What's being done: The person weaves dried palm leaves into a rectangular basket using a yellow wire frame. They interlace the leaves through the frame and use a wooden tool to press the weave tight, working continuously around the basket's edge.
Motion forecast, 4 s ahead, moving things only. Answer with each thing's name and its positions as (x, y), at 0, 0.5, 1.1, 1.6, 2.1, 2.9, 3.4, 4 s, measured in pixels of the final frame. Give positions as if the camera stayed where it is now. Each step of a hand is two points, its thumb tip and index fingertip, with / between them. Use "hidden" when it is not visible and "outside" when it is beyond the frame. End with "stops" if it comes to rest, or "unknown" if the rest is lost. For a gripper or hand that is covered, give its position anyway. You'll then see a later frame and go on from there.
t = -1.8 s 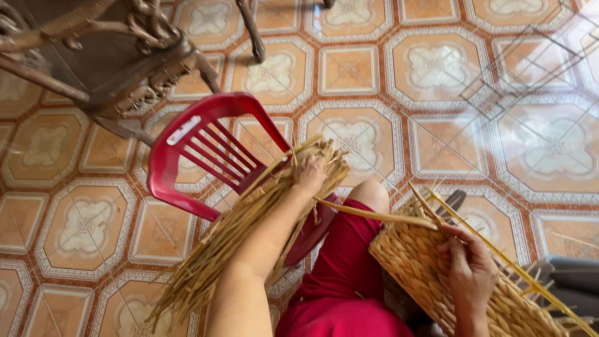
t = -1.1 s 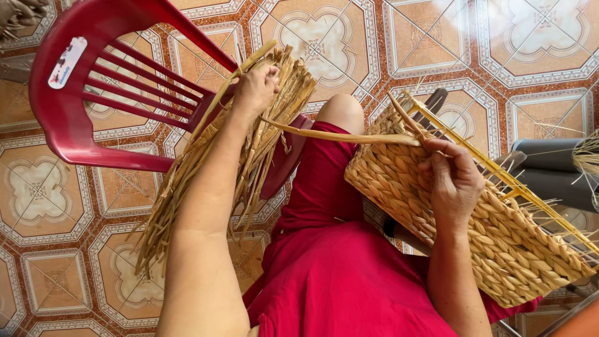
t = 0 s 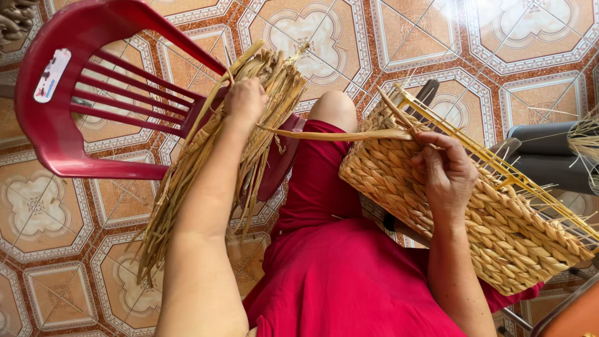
woven rectangular basket with yellow wire frame: (466, 197) (472, 199) (485, 199) (505, 188) (516, 175) (529, 194) (532, 187) (437, 202)
long dried palm leaf strand: (239, 80) (241, 134) (269, 99) (317, 40) (354, 25) (378, 31) outside (191, 164)
long dried palm leaf strand: (332, 137) (326, 134) (298, 130) (280, 113) (295, 100) (313, 77) (380, 10) (440, 57)
left hand: (264, 89)/(258, 84) (257, 77)/(265, 75) outside (422, 120)/(432, 108) (424, 116)/(427, 102) (409, 116)/(416, 106) (403, 114)/(405, 78) (386, 99)/(401, 87)
right hand: (428, 146)/(426, 135) (434, 148)/(432, 138) (450, 141)/(454, 129) (433, 125)/(443, 125) (436, 129)/(446, 126) (467, 102)/(468, 102) (425, 96)/(434, 95) (386, 126)/(383, 105)

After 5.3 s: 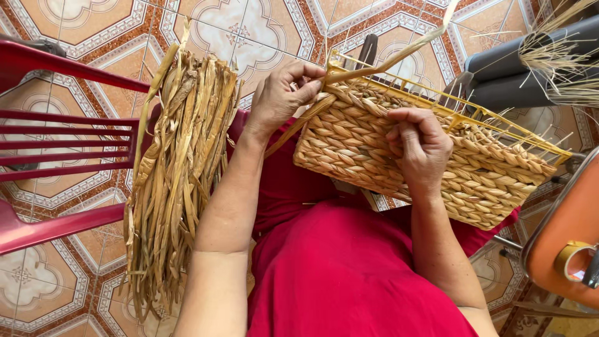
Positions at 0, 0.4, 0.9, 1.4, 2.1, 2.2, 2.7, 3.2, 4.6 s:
woven rectangular basket with yellow wire frame: (426, 145) (433, 149) (438, 148) (447, 149) (431, 127) (434, 128) (432, 163) (419, 275) outside
long dried palm leaf strand: (295, 126) (295, 126) (295, 126) (295, 126) (308, 75) (209, 93) (194, 140) outside outside
long dried palm leaf strand: (402, 54) (427, 81) (236, 79) (229, 69) (226, 51) (225, 48) (224, 79) (417, 311) outside
left hand: (315, 86)/(317, 78) (285, 76)/(293, 68) (212, 58)/(218, 60) (186, 46)/(214, 56) (315, 90)/(318, 75) (316, 82)/(315, 73) (303, 96)/(303, 100) (340, 169)/(351, 130) outside
right hand: (403, 118)/(395, 112) (409, 122)/(400, 118) (407, 121)/(401, 117) (353, 91)/(357, 81) (339, 71)/(337, 66) (343, 71)/(342, 66) (314, 102)/(324, 102) outside outside

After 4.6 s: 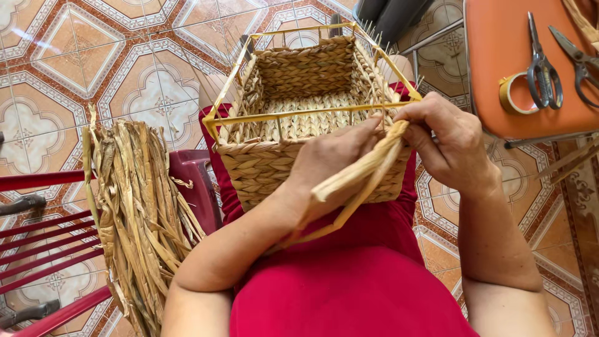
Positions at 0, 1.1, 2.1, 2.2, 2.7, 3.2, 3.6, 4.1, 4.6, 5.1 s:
woven rectangular basket with yellow wire frame: (311, 117) (311, 117) (300, 117) (297, 117) (303, 121) (303, 121) (309, 118) (303, 118) (300, 113) (299, 111)
long dried palm leaf strand: (360, 197) (348, 221) (233, 187) (240, 192) (355, 138) (263, 193) (290, 211) (220, 203) (212, 211) (210, 176)
long dried palm leaf strand: (342, 180) (230, 163) (200, 171) (198, 173) (195, 172) (201, 162) (212, 171) (222, 171) (217, 168) (223, 155)
left hand: (384, 146)/(382, 118) (284, 157)/(287, 139) (351, 134)/(337, 141) (357, 137)/(347, 141) (348, 137)/(341, 137) (349, 139)/(358, 133) (363, 151)/(367, 141) (308, 155)/(298, 131) (335, 191)/(329, 139) (326, 209)/(337, 193)
right hand: (404, 122)/(404, 114) (386, 116)/(392, 115) (367, 123)/(364, 116) (367, 124)/(362, 117) (371, 129)/(368, 122) (377, 123)/(382, 117) (378, 118)/(375, 110) (362, 125)/(363, 120) (374, 116)/(379, 101) (347, 125)/(347, 112)

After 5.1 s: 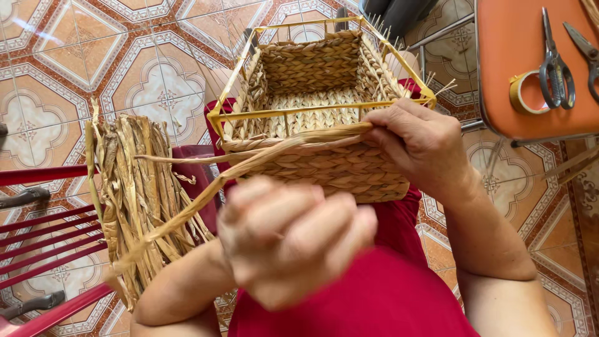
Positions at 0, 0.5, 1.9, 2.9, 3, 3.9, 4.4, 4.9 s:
woven rectangular basket with yellow wire frame: (318, 112) (316, 121) (319, 97) (310, 87) (309, 88) (303, 99) (315, 117) (324, 100)
long dried palm leaf strand: (225, 178) (259, 41) (302, 205) (316, 86) (324, 98) (234, 153) (256, 249) (494, 90)
long dried palm leaf strand: (239, 156) (369, 152) (355, 144) (355, 144) (355, 144) (314, 175) (327, 184) (369, 125)
left hand: (356, 219)/(372, 206) (363, 167)/(353, 150) (369, 122)/(373, 104) (329, 110)/(312, 89) (330, 112)/(310, 97) (108, 188)/(117, 206) (81, 326)/(144, 289) (380, 137)/(353, 127)
right hand: (369, 127)/(369, 114) (375, 127)/(385, 120) (365, 107)/(341, 105) (344, 74)/(339, 70) (336, 99)/(330, 100) (355, 102)/(388, 47) (347, 172)/(354, 135) (519, 91)/(482, 104)

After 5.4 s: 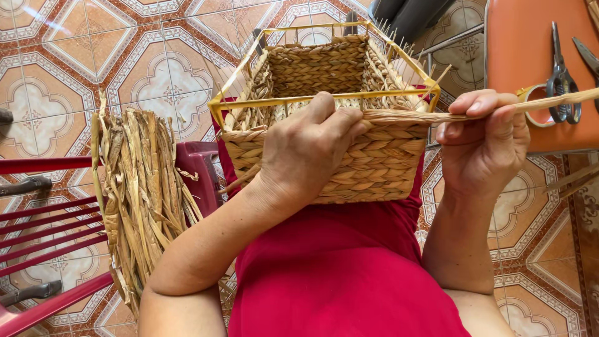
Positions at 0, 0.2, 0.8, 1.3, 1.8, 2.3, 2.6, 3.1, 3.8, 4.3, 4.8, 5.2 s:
woven rectangular basket with yellow wire frame: (323, 114) (318, 106) (326, 113) (318, 109) (316, 115) (315, 113) (316, 110) (292, 122) (306, 99) (316, 111) (315, 111) (311, 114)
long dried palm leaf strand: (487, 112) (489, 106) (383, 249) (384, 237) (393, 244) (381, 257) (383, 256) (363, 263) (383, 247) (502, 186) (507, 110) (515, 126)
long dried palm leaf strand: (243, 178) (239, 152) (210, 164) (232, 160) (359, 89) (386, 117) (387, 109) (353, 117) (458, 151) (424, 180) (393, 172) (423, 202)
left hand: (366, 127)/(351, 119) (354, 111)/(338, 110) (362, 115)/(359, 111) (358, 135)/(357, 114) (376, 127)/(371, 111) (368, 123)/(367, 118) (352, 124)/(364, 107) (328, 134)/(337, 115) (359, 135)/(372, 116) (369, 149)/(378, 125) (374, 121)/(371, 112) (382, 134)/(399, 112)
right hand: (516, 113)/(476, 122) (508, 113)/(471, 119) (404, 211)/(382, 206) (368, 110)/(341, 106) (401, 105)/(392, 105) (413, 130)/(387, 107) (406, 117)/(410, 100) (386, 155)/(369, 130) (505, 194)/(512, 174) (434, 161)/(428, 146) (404, 135)/(395, 120) (465, 147)/(483, 121)

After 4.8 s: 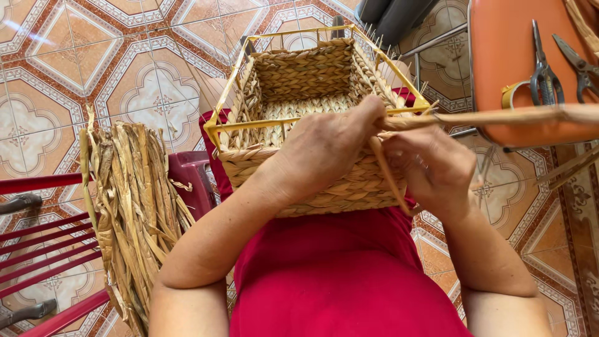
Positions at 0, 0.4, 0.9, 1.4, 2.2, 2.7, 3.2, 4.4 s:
long dried palm leaf strand: (496, 116) (504, 132) (506, 139) (422, 140) (447, 168) (452, 155) (425, 157) (432, 164)
long dried palm leaf strand: (391, 178) (422, 206) (392, 183) (501, 93) (448, 134) (478, 134) (349, 96) (390, 119)
left hand: (371, 130)/(368, 121) (380, 143)/(395, 121) (378, 127)/(379, 119) (387, 131)/(377, 124) (384, 138)/(375, 119) (403, 154)/(397, 120) (385, 158)/(401, 146) (399, 147)/(403, 125)
right hand: (400, 142)/(391, 129) (458, 151)/(474, 126) (419, 198)/(414, 184) (403, 134)/(403, 122) (430, 131)/(438, 126) (462, 156)/(464, 140) (411, 129)/(410, 122) (443, 108)/(437, 106)

